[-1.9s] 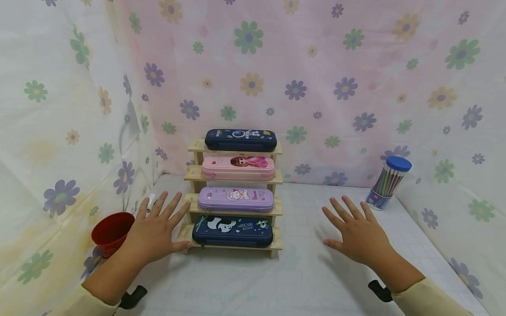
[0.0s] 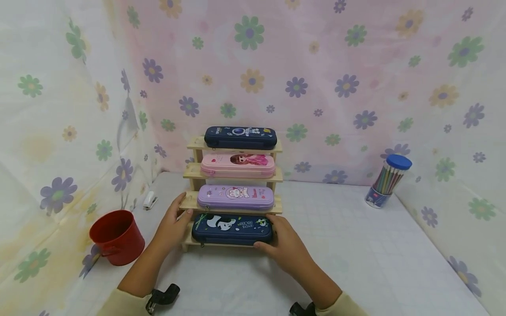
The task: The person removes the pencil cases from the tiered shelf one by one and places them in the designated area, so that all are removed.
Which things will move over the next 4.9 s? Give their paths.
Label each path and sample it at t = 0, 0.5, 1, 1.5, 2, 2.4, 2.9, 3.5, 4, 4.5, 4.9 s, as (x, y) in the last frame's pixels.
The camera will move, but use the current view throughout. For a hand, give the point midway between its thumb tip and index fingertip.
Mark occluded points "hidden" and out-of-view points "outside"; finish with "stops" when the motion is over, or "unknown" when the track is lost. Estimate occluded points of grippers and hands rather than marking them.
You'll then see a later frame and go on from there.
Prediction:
navy panda pencil case: (232, 228) (233, 228) (234, 229) (238, 230) (242, 232) (249, 231) (262, 232) (281, 232) (297, 235) (315, 233) (327, 227)
right hand: (264, 229) (265, 229) (267, 231) (270, 231) (276, 231) (281, 230) (295, 231) (315, 230) (332, 232) (351, 232) (361, 229)

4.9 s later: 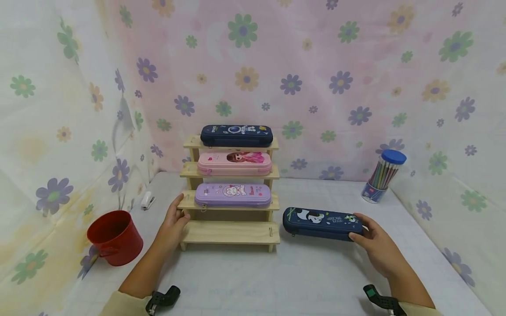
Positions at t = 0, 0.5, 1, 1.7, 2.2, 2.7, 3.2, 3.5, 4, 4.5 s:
navy panda pencil case: (323, 223) (323, 219) (321, 212) (318, 205) (316, 200) stops
right hand: (357, 223) (354, 221) (349, 210) unknown

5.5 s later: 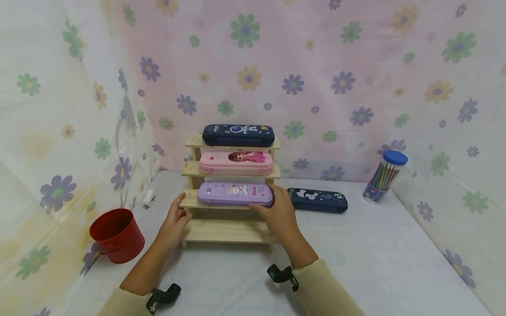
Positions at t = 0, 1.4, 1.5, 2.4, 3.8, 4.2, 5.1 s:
purple cartoon pencil case: (236, 194) (254, 197) (256, 198) (273, 200) (313, 202) (319, 203) (322, 215)
right hand: (264, 193) (282, 197) (284, 198) (303, 200) (345, 204) (349, 207) (350, 214)

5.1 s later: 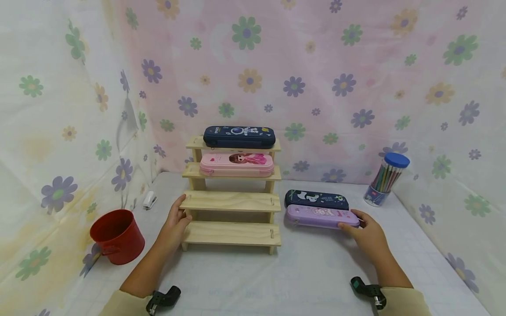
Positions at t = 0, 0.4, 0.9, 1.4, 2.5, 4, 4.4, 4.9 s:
right hand: (351, 216) (352, 218) (351, 221) (350, 222) (352, 221) (274, 171) (265, 163) (264, 162)

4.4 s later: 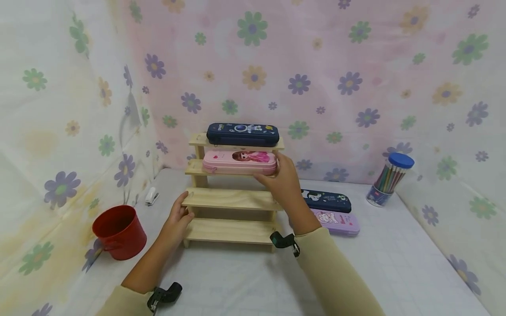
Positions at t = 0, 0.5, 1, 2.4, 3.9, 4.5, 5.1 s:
pink princess pencil case: (240, 162) (239, 162) (240, 162) (257, 172) (306, 197) (323, 207) (336, 220)
right hand: (269, 161) (267, 160) (267, 163) (289, 175) (341, 202) (357, 211) (371, 224)

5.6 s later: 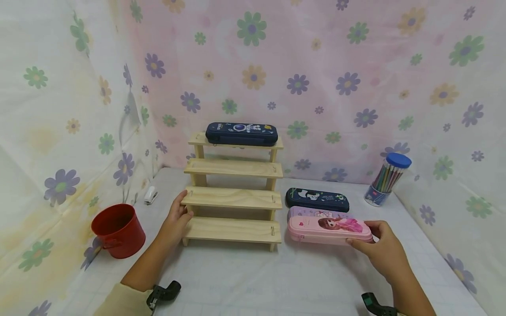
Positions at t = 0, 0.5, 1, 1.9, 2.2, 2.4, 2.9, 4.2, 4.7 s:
pink princess pencil case: (330, 229) (330, 235) (328, 241) (325, 238) stops
right hand: (362, 230) (361, 235) (357, 241) (353, 240) (353, 237) (354, 234) (335, 221) (286, 172) (279, 153)

